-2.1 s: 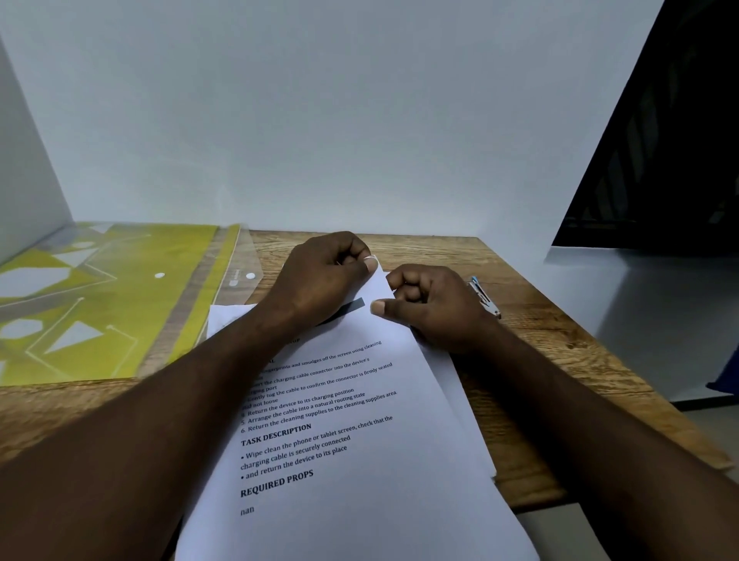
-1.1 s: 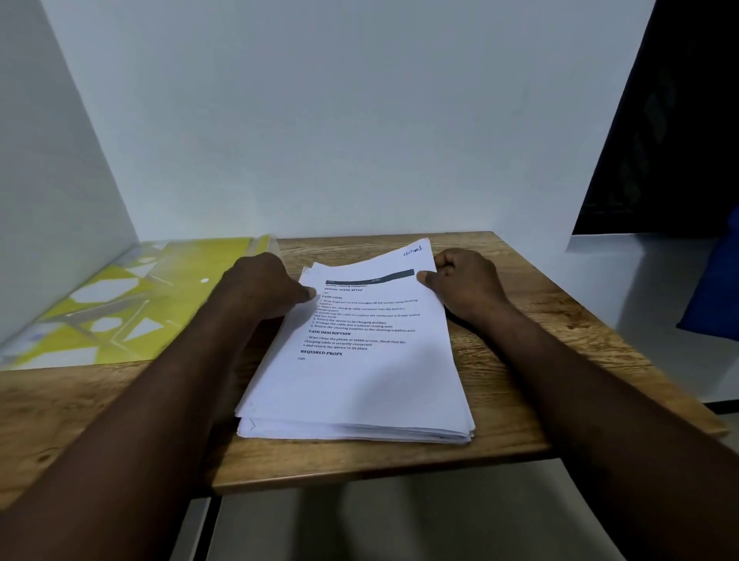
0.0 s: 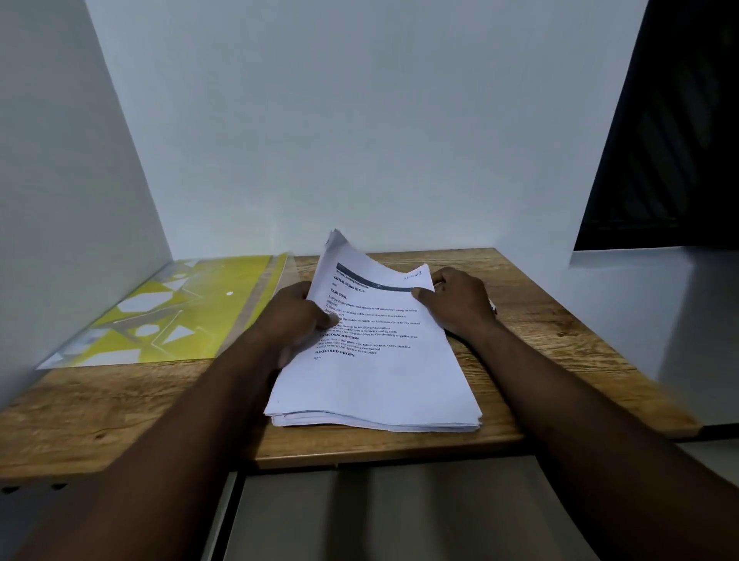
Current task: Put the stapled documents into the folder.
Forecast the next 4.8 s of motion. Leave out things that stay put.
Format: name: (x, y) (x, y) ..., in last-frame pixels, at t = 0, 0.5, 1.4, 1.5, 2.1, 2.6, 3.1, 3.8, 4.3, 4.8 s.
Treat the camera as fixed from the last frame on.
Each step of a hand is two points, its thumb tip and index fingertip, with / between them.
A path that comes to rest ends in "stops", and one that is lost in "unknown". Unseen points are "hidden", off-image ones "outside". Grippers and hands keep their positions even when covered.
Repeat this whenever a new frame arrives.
stack of printed white documents: (375, 341) (356, 287) (343, 238) (338, 232) (331, 264) (349, 290) (354, 287) stops
yellow patterned plastic folder: (179, 307) (179, 307) (179, 307) (179, 307) (179, 307) (179, 307) (185, 306) (204, 316) stops
left hand: (332, 329)/(337, 305) (313, 273)/(310, 251) (320, 280)/(320, 279) (316, 272)/(319, 278) (306, 286)/(299, 299) (252, 295)/(242, 306) (266, 313)/(240, 317) (264, 323)/(249, 325) (261, 322)/(261, 318) (243, 320)/(256, 292)
right hand: (417, 288)/(429, 288) (391, 294)/(380, 288) (375, 266)/(374, 272) (375, 261)/(373, 268) (364, 272)/(372, 271) (375, 300)/(384, 299) (382, 294)/(389, 292) (383, 296)/(393, 298) stops

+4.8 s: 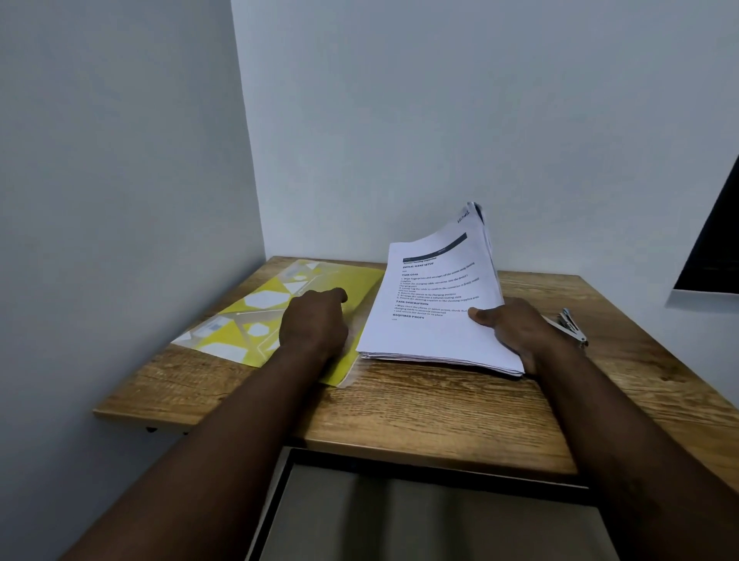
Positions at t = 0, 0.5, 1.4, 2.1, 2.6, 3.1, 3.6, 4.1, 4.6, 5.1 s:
stack of printed white documents: (438, 295) (432, 300) (429, 310) (437, 309) (443, 307) (455, 356) (394, 319) (393, 319) (387, 317) (368, 314)
yellow patterned plastic folder: (296, 310) (296, 308) (319, 313) (347, 317) (369, 311) (399, 313) (394, 319) (389, 317) (379, 318) (364, 317)
left hand: (332, 317)/(344, 292) (342, 315)/(341, 302) (357, 314)/(377, 304) (385, 320)/(389, 322) (416, 316)/(416, 317) (450, 314)/(448, 309) (342, 322)/(314, 305) (369, 333)/(351, 315) (401, 348)/(387, 337) (423, 363)/(398, 365)
right hand: (464, 315)/(472, 316) (462, 316)/(468, 316) (460, 324)/(465, 323) (456, 317)/(463, 310) (440, 330)/(440, 330) (458, 326)/(442, 331) (449, 316)/(447, 322) (444, 306)/(442, 324) (456, 342)/(449, 341) (451, 326)/(459, 320)

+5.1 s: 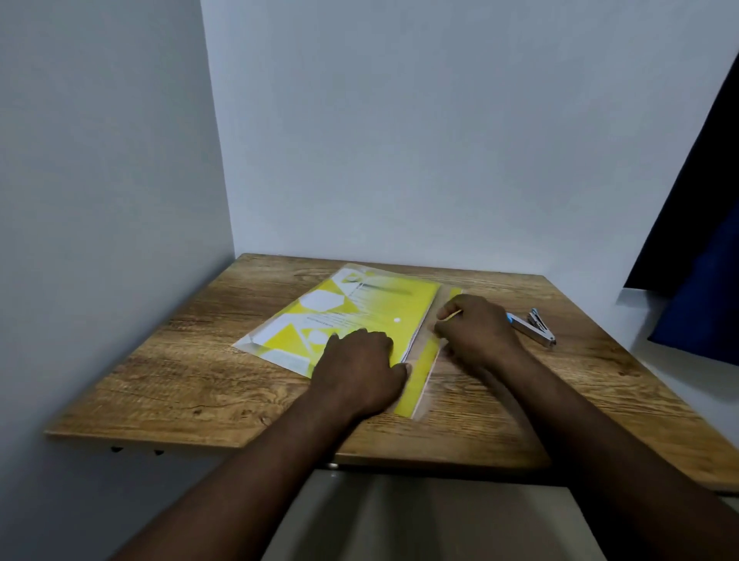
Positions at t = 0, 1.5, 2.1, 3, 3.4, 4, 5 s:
stack of printed white documents: (352, 316) (358, 339) (389, 359) (399, 354) stops
yellow patterned plastic folder: (352, 320) (367, 345) (386, 355) (390, 355) (395, 354) (389, 352) (389, 352)
left hand: (407, 364)/(382, 366) (428, 353)/(422, 361) (405, 343)/(381, 320) (419, 341)/(402, 308) (425, 341)/(395, 320) (415, 331)/(397, 301) (400, 325)/(391, 312)
right hand: (432, 326)/(440, 320) (443, 318)/(422, 306) (442, 323)/(421, 315) (418, 330)/(403, 319) (419, 324)/(406, 323) (418, 328)/(405, 307) (427, 320)/(398, 314)

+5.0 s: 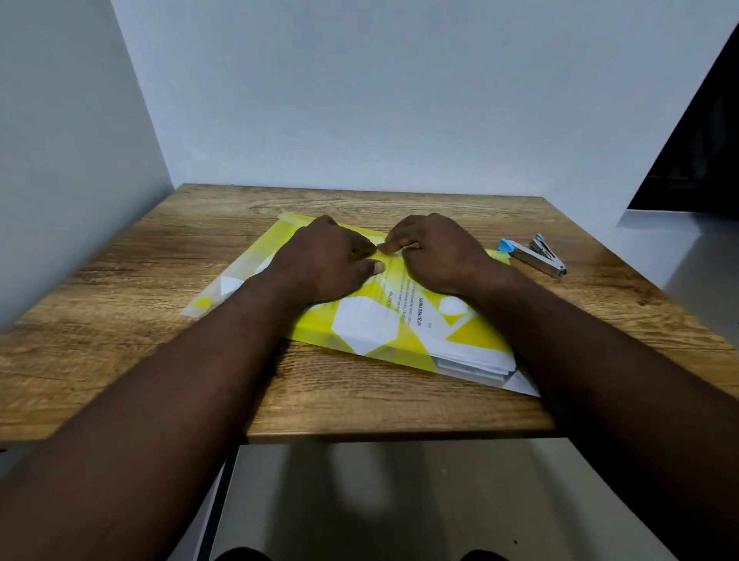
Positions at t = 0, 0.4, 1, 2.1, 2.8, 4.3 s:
stack of printed white documents: (375, 297) (375, 297) (369, 296) (176, 276) (137, 270) (162, 268)
yellow patterned plastic folder: (369, 295) (371, 295) (361, 290) (193, 276) (153, 270) (162, 268)
small metal stapler with blue tip: (535, 257) (535, 257) (535, 257) (535, 257) (535, 257) (417, 238)
left hand: (383, 263)/(371, 247) (381, 263)/(372, 247) (379, 267)/(362, 243) (234, 294)/(198, 311) (206, 287)/(168, 288) (414, 259)/(395, 198)
right hand: (415, 254)/(379, 249) (406, 256)/(377, 250) (392, 269)/(402, 254) (238, 346)/(257, 304) (209, 318)/(223, 276) (434, 233)/(439, 225)

